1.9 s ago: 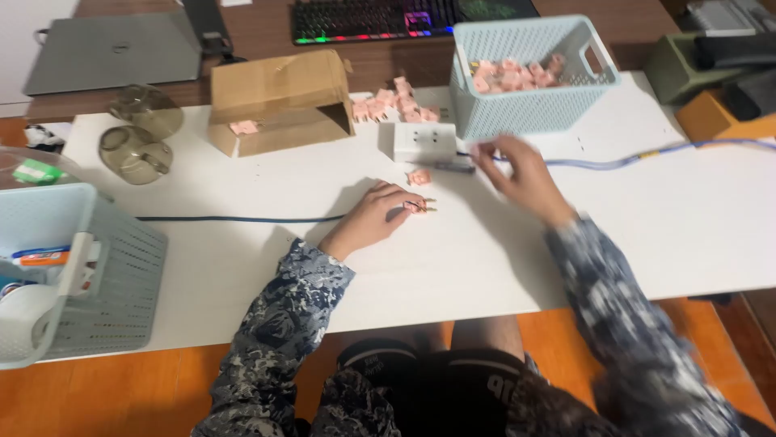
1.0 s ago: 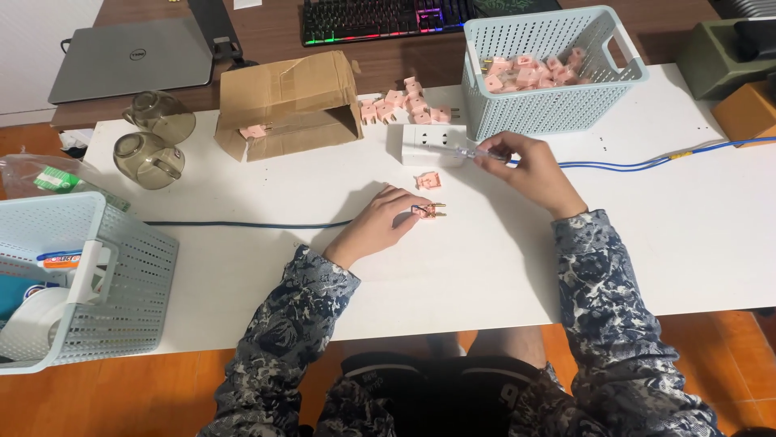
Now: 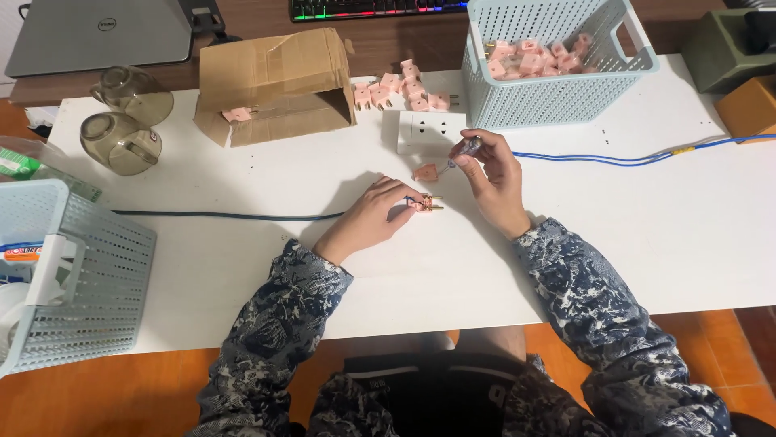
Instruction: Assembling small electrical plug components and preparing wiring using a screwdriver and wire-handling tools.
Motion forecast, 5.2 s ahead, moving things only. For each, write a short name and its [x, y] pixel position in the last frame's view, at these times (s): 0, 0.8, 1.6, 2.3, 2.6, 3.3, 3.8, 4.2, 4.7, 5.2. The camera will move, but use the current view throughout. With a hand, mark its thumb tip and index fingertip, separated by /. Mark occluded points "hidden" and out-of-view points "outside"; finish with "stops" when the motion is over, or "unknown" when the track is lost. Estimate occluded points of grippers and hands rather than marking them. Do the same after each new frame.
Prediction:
clear-handled tester screwdriver: [461, 154] [459, 160] [452, 167] [448, 173] [449, 169] [445, 169] [435, 174] stops
right hand: [459, 156]/[464, 131] [458, 161]/[465, 135] [454, 171]/[456, 141] [452, 178]/[450, 149] [454, 172]/[449, 144] [443, 172]/[432, 147] [425, 180]/[427, 153] [433, 176]/[430, 152] stops

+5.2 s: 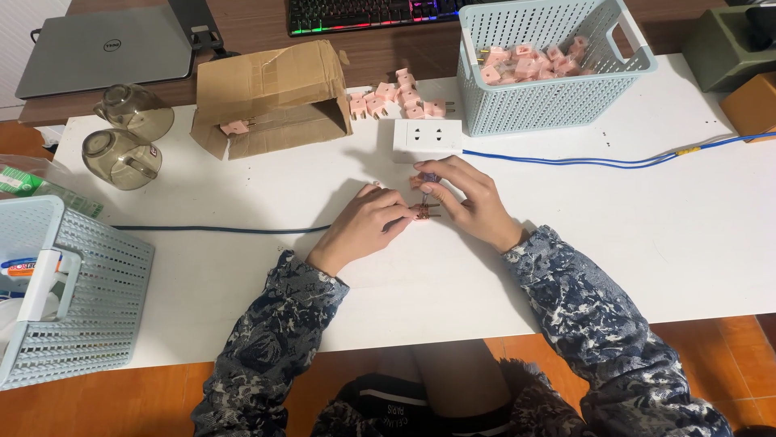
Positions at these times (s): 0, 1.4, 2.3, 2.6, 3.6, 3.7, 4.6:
clear-handled tester screwdriver: [428, 186] [434, 187] [433, 185] [429, 184] [435, 181] [447, 170] [446, 167]
right hand: [425, 185]/[416, 164] [426, 184]/[416, 156] [425, 187]/[419, 159] [425, 182]/[414, 162] [424, 183]/[428, 159] [439, 171]/[448, 147] [466, 177]/[462, 174]

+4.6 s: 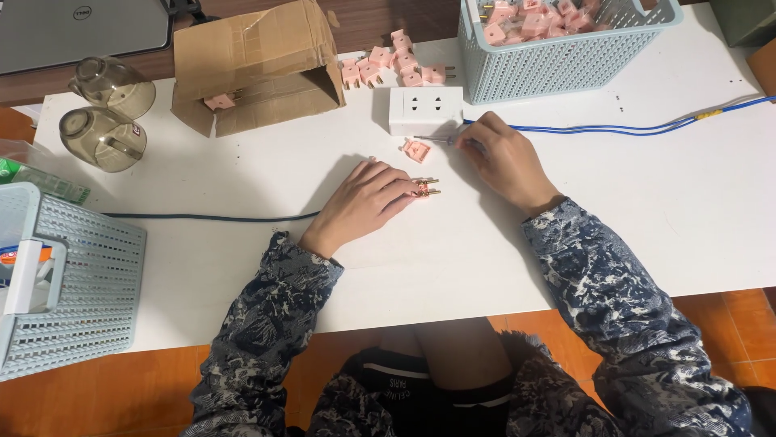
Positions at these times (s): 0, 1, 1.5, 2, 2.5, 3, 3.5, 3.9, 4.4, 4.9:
left hand: [412, 199]/[417, 191] [413, 193]/[409, 191] [413, 191]/[406, 191] [419, 195]/[417, 188] [422, 189]/[417, 189] [412, 181]/[415, 178] [410, 179]/[416, 175] [410, 181]/[413, 184] [411, 191]/[411, 189] [414, 192]/[406, 189]
right hand: [468, 150]/[463, 146] [425, 197]/[427, 188] [428, 194]/[430, 187] [430, 193]/[431, 187] [427, 193]/[428, 187] [426, 183]/[423, 178] [425, 182]/[422, 177] [419, 184]/[420, 176] [427, 192]/[427, 186] [422, 194]/[423, 186]

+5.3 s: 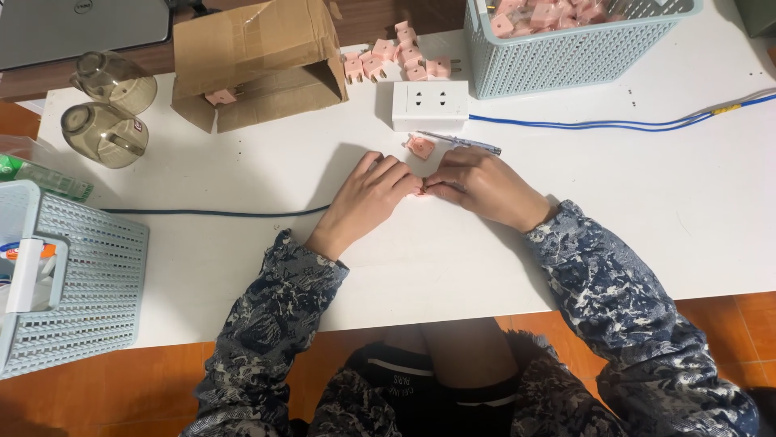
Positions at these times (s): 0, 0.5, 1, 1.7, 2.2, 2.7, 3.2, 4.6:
clear-handled tester screwdriver: [461, 141] [461, 141] [461, 141] [461, 141] [461, 141] [461, 141] [456, 144] [418, 159]
right hand: [427, 191]/[428, 183] [427, 189]/[429, 182] [429, 189]/[428, 186] [433, 189]/[431, 185] [434, 190]/[432, 188] [436, 179]/[436, 173] [470, 151]/[473, 139] [432, 152]/[416, 123]

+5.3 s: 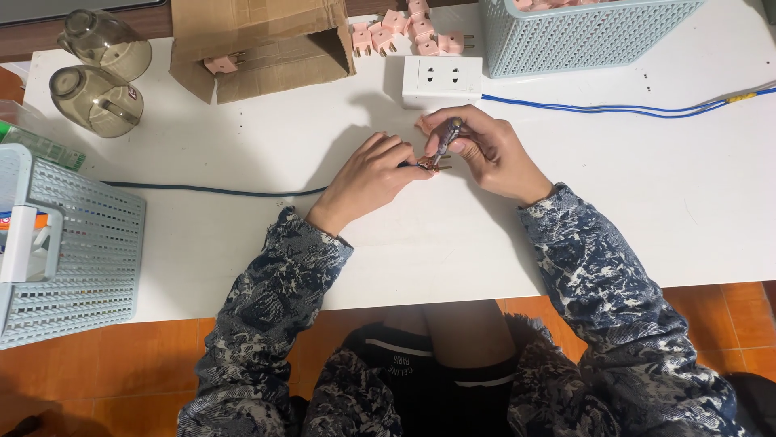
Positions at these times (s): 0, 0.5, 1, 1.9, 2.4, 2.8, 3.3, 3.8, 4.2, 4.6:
right hand: [444, 142]/[422, 116] [442, 148]/[425, 126] [437, 141]/[423, 114] [430, 146]/[429, 114] [432, 150]/[426, 118] [434, 148]/[423, 117] [430, 152]/[423, 125] [430, 150]/[426, 124] [431, 151]/[428, 125] [436, 144]/[424, 123]

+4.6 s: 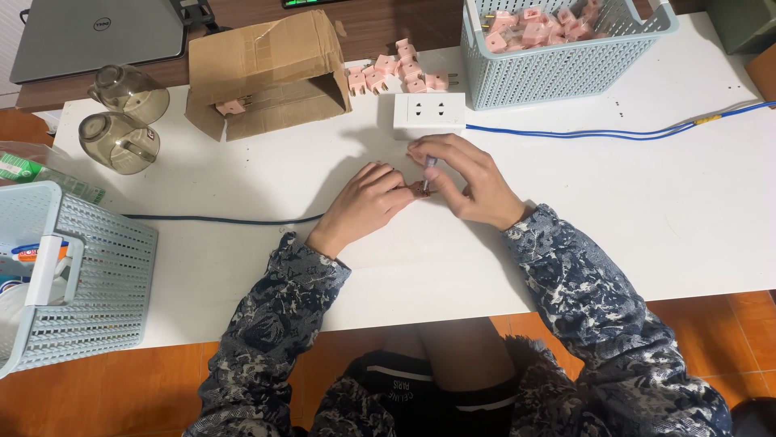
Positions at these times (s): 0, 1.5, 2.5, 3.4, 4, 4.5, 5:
clear-handled tester screwdriver: [429, 170] [462, 152] [451, 163] [460, 134] [451, 141] [439, 156] [437, 161]
left hand: [411, 194]/[406, 202] [410, 189]/[409, 170] [400, 166]/[397, 146] [419, 191]/[417, 174] [424, 201]/[421, 184] [428, 198]/[419, 194] [428, 199]/[417, 195]
right hand: [422, 170]/[410, 152] [418, 154]/[430, 142] [414, 166]/[414, 156] [448, 130]/[444, 121] [445, 139]/[450, 111] [447, 154]/[434, 130] [446, 158]/[429, 136]

